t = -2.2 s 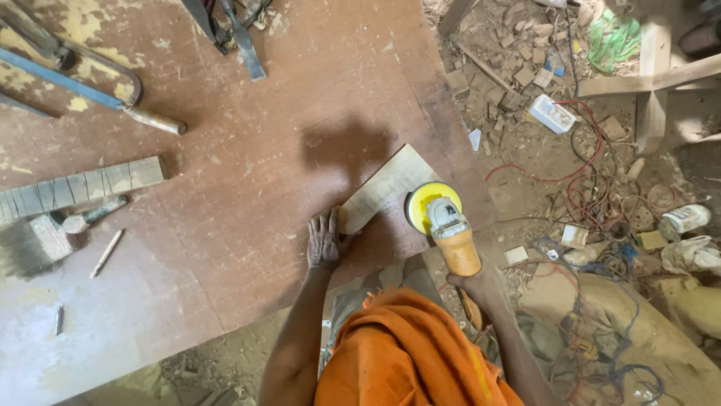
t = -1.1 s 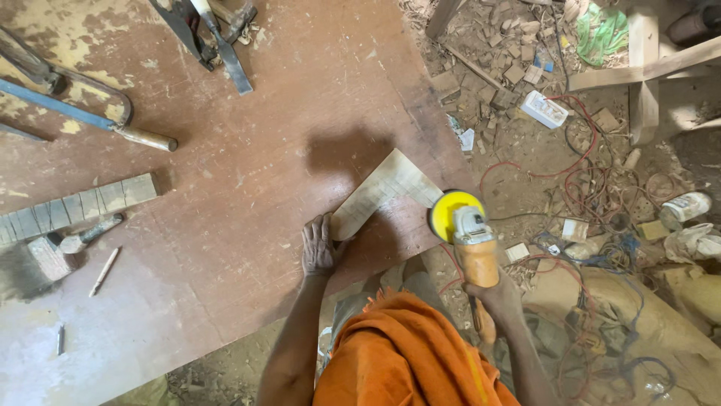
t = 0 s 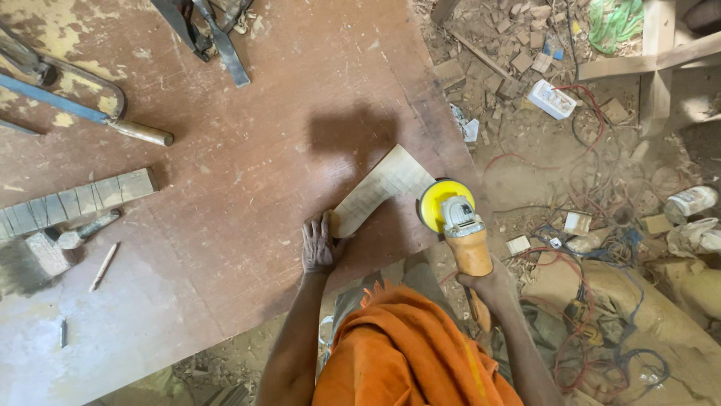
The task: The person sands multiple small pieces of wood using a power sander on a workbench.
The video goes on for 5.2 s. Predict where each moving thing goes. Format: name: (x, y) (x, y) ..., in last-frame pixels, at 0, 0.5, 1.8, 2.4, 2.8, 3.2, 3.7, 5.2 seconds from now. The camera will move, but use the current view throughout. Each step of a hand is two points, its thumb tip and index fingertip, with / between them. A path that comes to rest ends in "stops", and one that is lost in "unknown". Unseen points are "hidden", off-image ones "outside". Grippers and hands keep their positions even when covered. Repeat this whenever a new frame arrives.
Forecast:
orange power sander with yellow disc: (464, 233) (476, 244) (469, 252) (479, 248) (420, 213) (446, 236) (488, 248) (441, 189)
curved L-shaped wood piece: (389, 179) (389, 179) (392, 179) (390, 178) (377, 190) (390, 180) (390, 181) (383, 185)
right hand: (459, 279)/(473, 259) (469, 286)/(480, 266) (467, 295)/(481, 272) (472, 292)/(486, 272) (424, 257)/(440, 234) (447, 281)/(463, 258) (481, 292)/(494, 274) (443, 234)/(455, 210)

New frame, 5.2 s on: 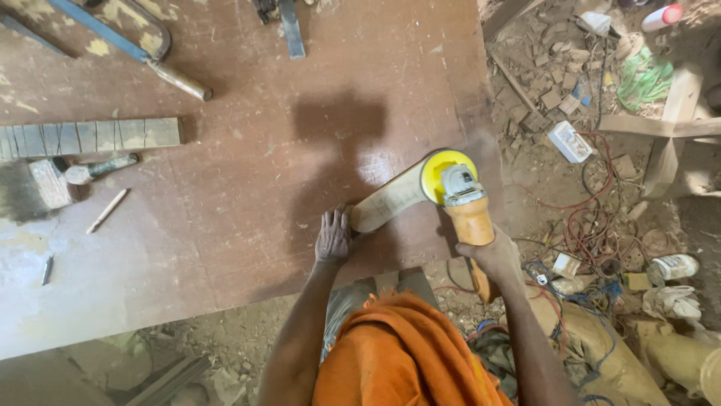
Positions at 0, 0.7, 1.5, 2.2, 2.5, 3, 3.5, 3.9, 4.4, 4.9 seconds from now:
orange power sander with yellow disc: (466, 204) (551, 297) (502, 261) (406, 219) (419, 210) (469, 197) (435, 216) (407, 223) (409, 225) (442, 216)
curved L-shaped wood piece: (408, 187) (449, 197) (380, 200) (359, 199) (367, 200) (374, 196) (370, 198) (357, 201) (360, 202) (371, 202)
left hand: (364, 231)/(350, 204) (444, 211)/(465, 172) (351, 172)/(322, 170) (324, 154)/(322, 152) (325, 155)/(325, 155) stops
right hand: (460, 249)/(475, 227) (523, 322)/(528, 317) (485, 305)/(500, 288) (411, 266)/(426, 234) (422, 260)/(438, 230) (460, 240)/(477, 225) (437, 261)/(450, 239) (417, 270)/(426, 232) (415, 272)/(428, 237) (441, 261)/(458, 240)

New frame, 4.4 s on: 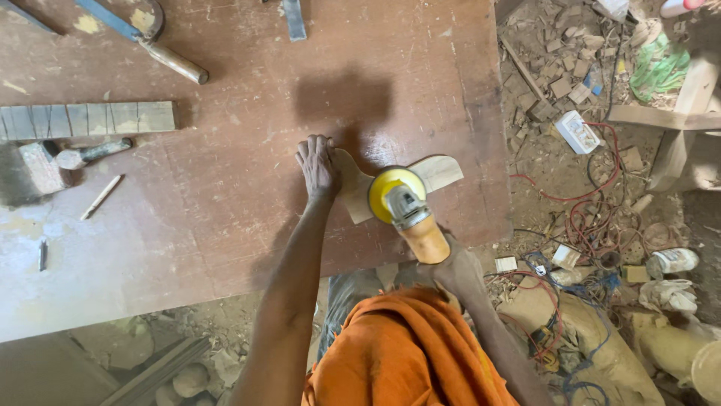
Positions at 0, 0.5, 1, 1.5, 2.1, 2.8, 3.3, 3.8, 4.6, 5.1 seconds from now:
orange power sander with yellow disc: (415, 221) (447, 212) (402, 215) (424, 225) (482, 210) (434, 224) (404, 235) (446, 222) (439, 234) (407, 240)
curved L-shaped wood piece: (363, 194) (374, 195) (360, 195) (370, 196) (381, 193) (374, 200) (371, 189) (379, 202) (380, 203) (375, 190)
left hand: (333, 142)/(331, 141) (332, 144)/(333, 145) (335, 144)/(331, 143) (337, 143)/(334, 142) (340, 145)/(338, 146) (344, 147)/(338, 153) stops
right hand: (419, 269)/(433, 233) (445, 258)/(462, 237) (407, 262)/(419, 230) (428, 273)/(438, 246) (471, 255)/(486, 241) (437, 272)/(444, 243) (416, 285)/(426, 255) (448, 270)/(457, 245) (440, 280)/(456, 250) (415, 280)/(427, 256)

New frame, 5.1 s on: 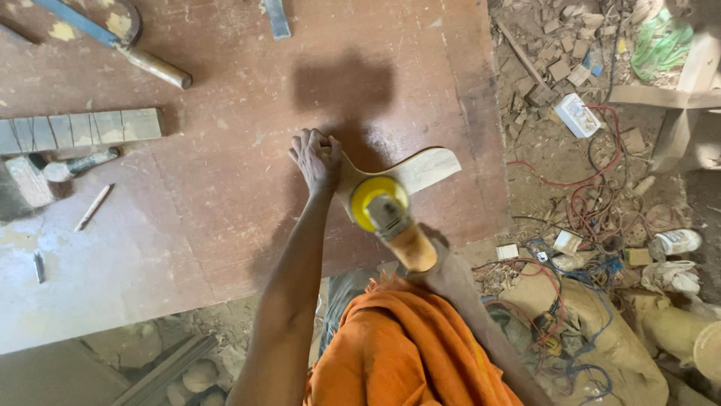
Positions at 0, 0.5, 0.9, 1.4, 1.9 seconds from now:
orange power sander with yellow disc: (399, 230) (494, 196) (479, 205) (415, 229) (457, 217)
curved L-shaped wood piece: (365, 180) (375, 190) (375, 189) (362, 193) (373, 195)
right hand: (407, 270)/(419, 245) (481, 243)/(497, 228) (468, 252)/(482, 236) (421, 276)/(436, 250) (446, 261)/(459, 234)

